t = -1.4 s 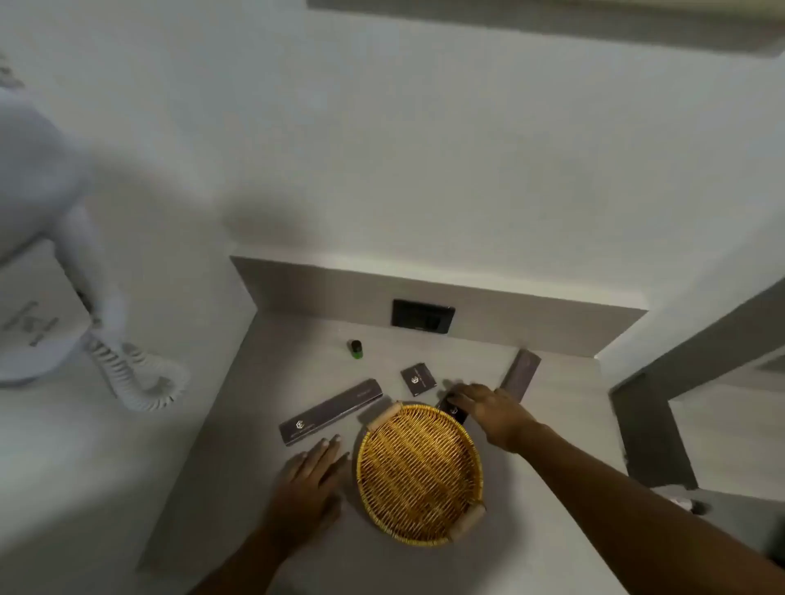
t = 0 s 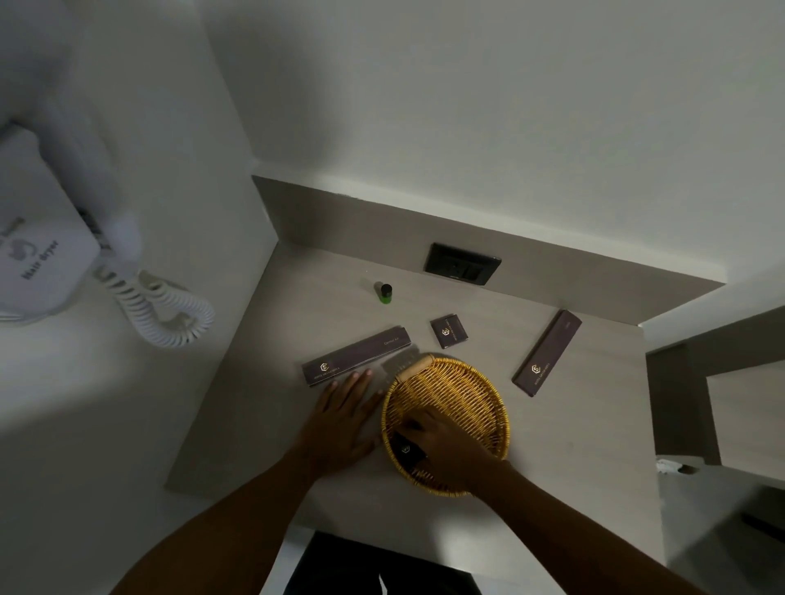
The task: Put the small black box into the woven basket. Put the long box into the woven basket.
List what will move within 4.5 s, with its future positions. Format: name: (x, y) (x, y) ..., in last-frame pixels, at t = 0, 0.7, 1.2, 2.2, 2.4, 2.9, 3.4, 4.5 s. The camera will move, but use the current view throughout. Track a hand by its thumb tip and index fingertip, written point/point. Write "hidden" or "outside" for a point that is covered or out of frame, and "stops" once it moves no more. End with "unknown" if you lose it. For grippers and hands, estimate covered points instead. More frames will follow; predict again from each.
small black box: (449, 330) (447, 331) (451, 427) (438, 431) stops
long purple-brown box: (547, 352) (547, 352) (547, 352) (547, 352) (547, 352) (547, 352) (549, 348) (468, 449)
right hand: (411, 451)/(396, 423) (459, 347)/(444, 309) (458, 435)/(441, 401) (466, 439)/(450, 409) (456, 440)/(439, 406) (465, 414)/(466, 385) (520, 355)/(560, 356) (498, 430)/(488, 401)

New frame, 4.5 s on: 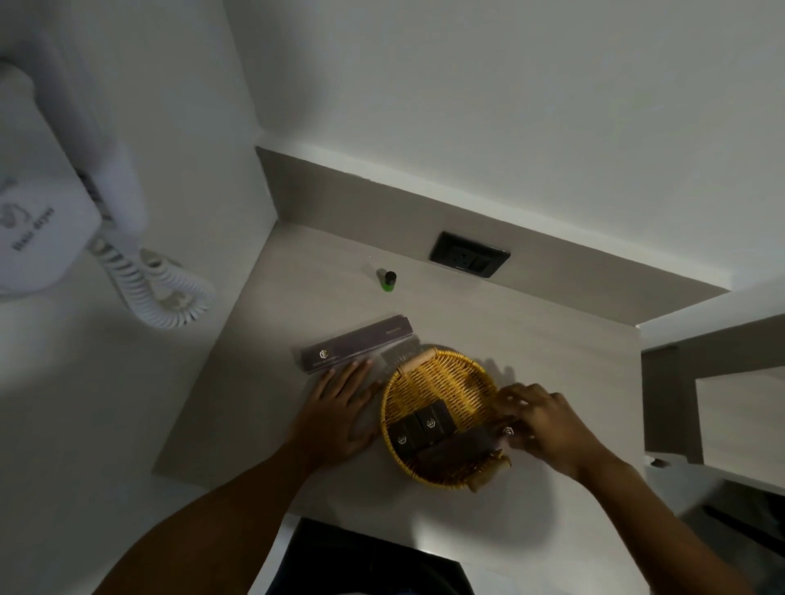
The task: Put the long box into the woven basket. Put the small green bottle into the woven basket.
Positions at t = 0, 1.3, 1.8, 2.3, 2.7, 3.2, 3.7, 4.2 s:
long purple-brown box: (357, 343) (458, 381) (441, 385) stops
small green bottle: (389, 281) (389, 281) (389, 281) (412, 276) (489, 392) (496, 401) (506, 416) (506, 416)
left hand: (377, 428)/(376, 381) (376, 427)/(376, 381) (375, 432)/(377, 382) (375, 427)/(375, 379) (377, 427)/(375, 380) (377, 427)/(376, 378) (407, 374)/(396, 362) (408, 389)/(392, 394)
right hand: (500, 425)/(491, 396) (503, 376)/(488, 357) (456, 348)/(455, 315) (405, 283)/(408, 274) (482, 402)/(484, 387) (471, 402)/(490, 391) (478, 470)/(495, 465) (514, 424)/(517, 410)

